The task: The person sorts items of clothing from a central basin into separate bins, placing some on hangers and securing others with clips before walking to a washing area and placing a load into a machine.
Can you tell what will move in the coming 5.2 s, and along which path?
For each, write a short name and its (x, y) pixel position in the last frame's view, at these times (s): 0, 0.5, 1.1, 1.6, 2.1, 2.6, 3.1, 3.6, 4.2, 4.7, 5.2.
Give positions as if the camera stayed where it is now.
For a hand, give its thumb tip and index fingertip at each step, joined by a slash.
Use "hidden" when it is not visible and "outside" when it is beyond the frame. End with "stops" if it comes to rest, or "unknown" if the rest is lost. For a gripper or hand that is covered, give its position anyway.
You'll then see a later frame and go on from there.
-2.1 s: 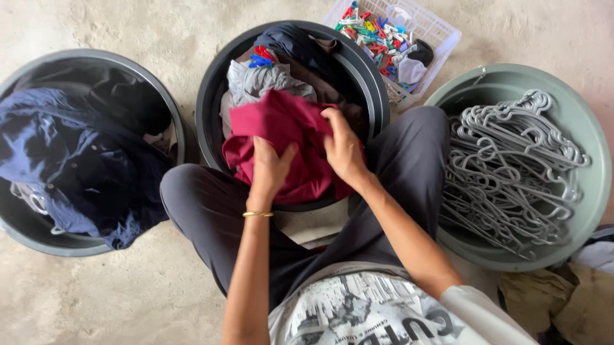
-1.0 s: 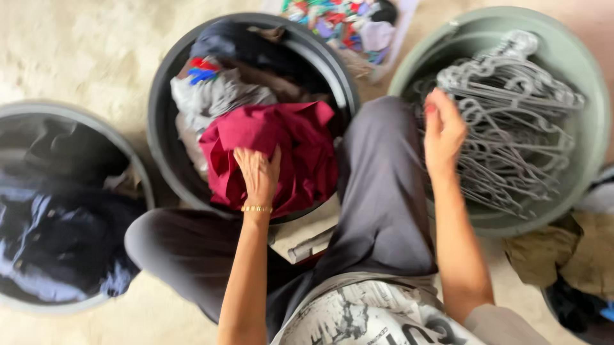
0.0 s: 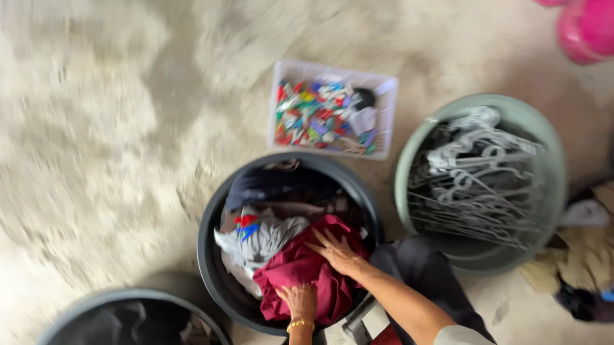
maroon garment: (312, 273) (330, 271) (330, 271) (330, 271) hidden hidden hidden hidden hidden hidden hidden
left hand: (314, 283)/(308, 275) outside/(348, 307) outside outside outside outside outside outside outside outside outside
right hand: (325, 255)/(306, 243) outside outside outside outside outside outside outside outside outside outside

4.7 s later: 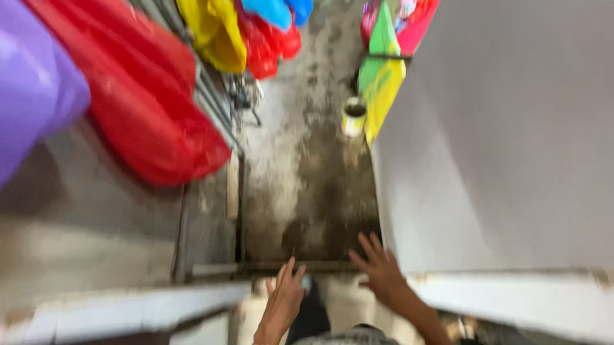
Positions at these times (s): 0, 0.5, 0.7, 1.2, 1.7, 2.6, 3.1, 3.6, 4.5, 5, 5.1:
left hand: (302, 291)/(304, 269) (297, 129)/(300, 111) (292, 104)/(293, 87) (314, 13)/(317, 1) outside outside outside outside outside outside outside
right hand: (360, 294)/(349, 259) (340, 152)/(332, 125) (335, 104)/(327, 82) (331, 33)/(330, 14) outside outside outside outside outside outside outside

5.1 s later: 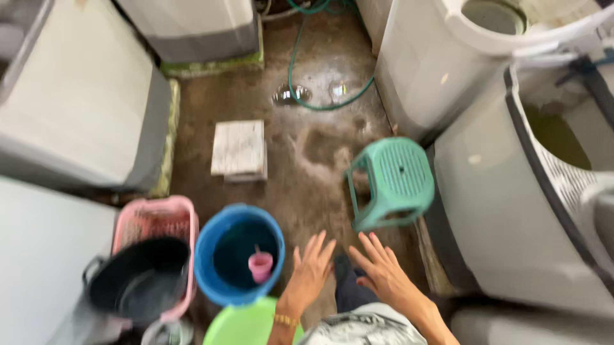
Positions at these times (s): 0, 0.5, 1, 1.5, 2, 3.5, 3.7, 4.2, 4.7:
left hand: (332, 266)/(333, 242) (299, 128)/(300, 111) (323, 7)/outside outside outside outside outside outside outside
right hand: (361, 283)/(354, 250) (322, 111)/(314, 84) (332, 13)/outside outside outside outside outside outside outside

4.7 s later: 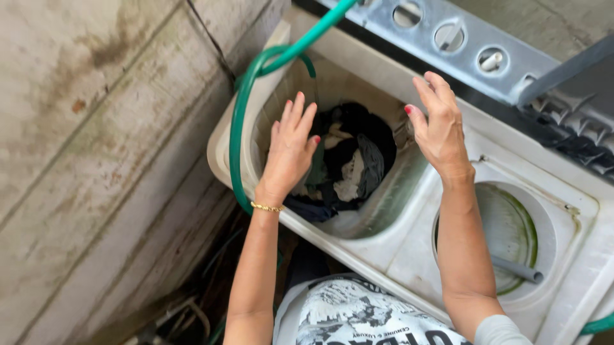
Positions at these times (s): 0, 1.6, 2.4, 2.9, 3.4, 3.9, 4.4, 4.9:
left hand: (313, 142)/(311, 107) (304, 172)/(305, 146) (321, 213)/(326, 187) (454, 290)/(484, 269) outside outside outside (398, 189)/(409, 152)
right hand: (409, 106)/(416, 77) (415, 38)/(406, 25) (341, 221)/(339, 202) (488, 312)/(503, 298) outside outside outside (472, 124)/(503, 88)

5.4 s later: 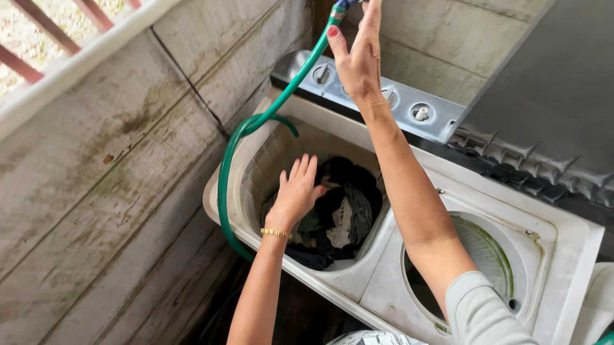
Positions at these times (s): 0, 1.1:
left hand: (321, 189)/(313, 157) outside
right hand: (330, 34)/outside outside

